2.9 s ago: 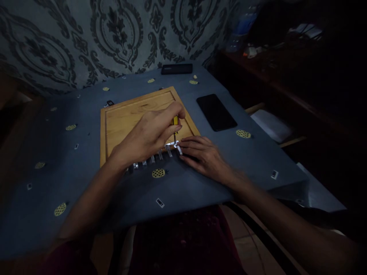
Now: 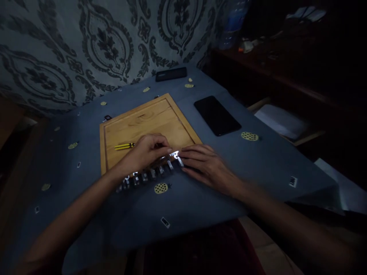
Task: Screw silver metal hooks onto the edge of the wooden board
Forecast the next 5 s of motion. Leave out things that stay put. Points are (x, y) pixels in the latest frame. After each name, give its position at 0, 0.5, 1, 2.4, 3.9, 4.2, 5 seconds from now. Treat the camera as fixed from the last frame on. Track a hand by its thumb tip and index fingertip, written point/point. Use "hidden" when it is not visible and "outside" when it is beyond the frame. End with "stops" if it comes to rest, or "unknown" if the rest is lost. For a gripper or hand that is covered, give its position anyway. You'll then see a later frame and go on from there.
yellow and black screwdriver: (131, 145) (131, 145) (131, 145) (131, 145) (158, 145) stops
left hand: (174, 149)/(169, 154) (180, 152)/(175, 156) (181, 153)/(176, 156) (128, 146)/(128, 143) (166, 147)/(160, 145) (166, 147)/(160, 146) (168, 149)/(162, 147)

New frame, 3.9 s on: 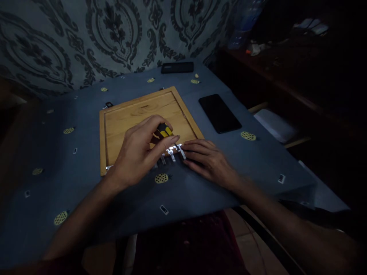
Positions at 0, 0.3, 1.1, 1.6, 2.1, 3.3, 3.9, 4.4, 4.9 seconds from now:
left hand: (178, 136)/(171, 134) (178, 136)/(171, 135) (179, 138)/(172, 136) (179, 137)/(172, 134) (179, 137)/(172, 135) (183, 139)/(173, 136) (184, 140)/(174, 137) (182, 138)/(174, 136) (186, 138)/(179, 136)

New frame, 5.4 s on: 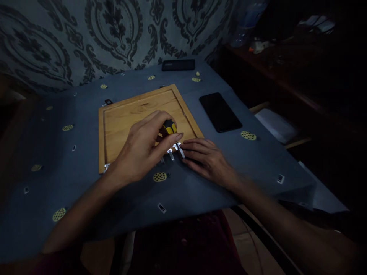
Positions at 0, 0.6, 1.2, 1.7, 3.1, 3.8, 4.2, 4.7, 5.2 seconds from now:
yellow and black screwdriver: (173, 131) (168, 129) (168, 130) (175, 131) (186, 123) (189, 122) (184, 120) (181, 122) (191, 122)
left hand: (183, 134)/(176, 132) (177, 131)/(170, 130) (171, 131)/(177, 124) (174, 131)/(188, 124) (192, 124)/(197, 118) (192, 125)/(200, 114) (186, 123)/(196, 113) (186, 123)/(198, 112) (196, 125)/(203, 117)

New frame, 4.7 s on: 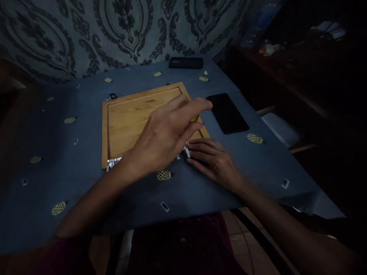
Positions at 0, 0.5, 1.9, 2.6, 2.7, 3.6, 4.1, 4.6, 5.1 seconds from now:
yellow and black screwdriver: (194, 120) (205, 120) (195, 122) (200, 126) (200, 124) (196, 123) stops
left hand: (200, 121)/(214, 110) (211, 123)/(218, 116) (197, 124)/(206, 107) (194, 127)/(209, 114) (195, 125)/(209, 112) (193, 123)/(202, 110) (193, 126)/(203, 116) (202, 126)/(205, 119) (200, 128)/(201, 117)
right hand: (188, 158)/(184, 156) (188, 157)/(183, 156) (189, 157)/(181, 150) stops

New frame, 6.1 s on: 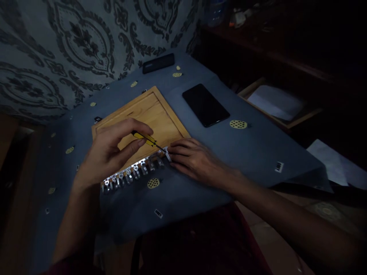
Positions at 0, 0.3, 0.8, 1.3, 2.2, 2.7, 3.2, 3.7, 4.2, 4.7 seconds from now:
yellow and black screwdriver: (150, 141) (151, 141) (154, 145) (148, 144) (153, 143) (153, 140) (153, 138) (153, 140) (156, 143) (161, 146)
left hand: (149, 141)/(153, 135) (149, 120)/(148, 129) (157, 117)/(158, 128) (153, 139)/(147, 141) (154, 138)/(153, 141) (158, 143)/(156, 138) (158, 138)/(162, 134) (162, 141)/(162, 133) (171, 140)/(177, 132) (178, 124)/(171, 139)

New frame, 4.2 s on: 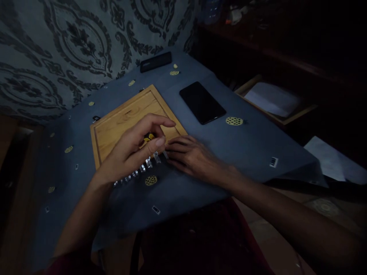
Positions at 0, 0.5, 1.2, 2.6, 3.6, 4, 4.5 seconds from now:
yellow and black screwdriver: (151, 138) (156, 141) hidden hidden (153, 142) (140, 139) (146, 134)
left hand: (165, 135)/(172, 128) (171, 120)/(166, 135) (169, 108)/(169, 134) (146, 107)/(159, 132) (132, 107)/(153, 135) (103, 104)/(142, 140) (123, 105)/(146, 135)

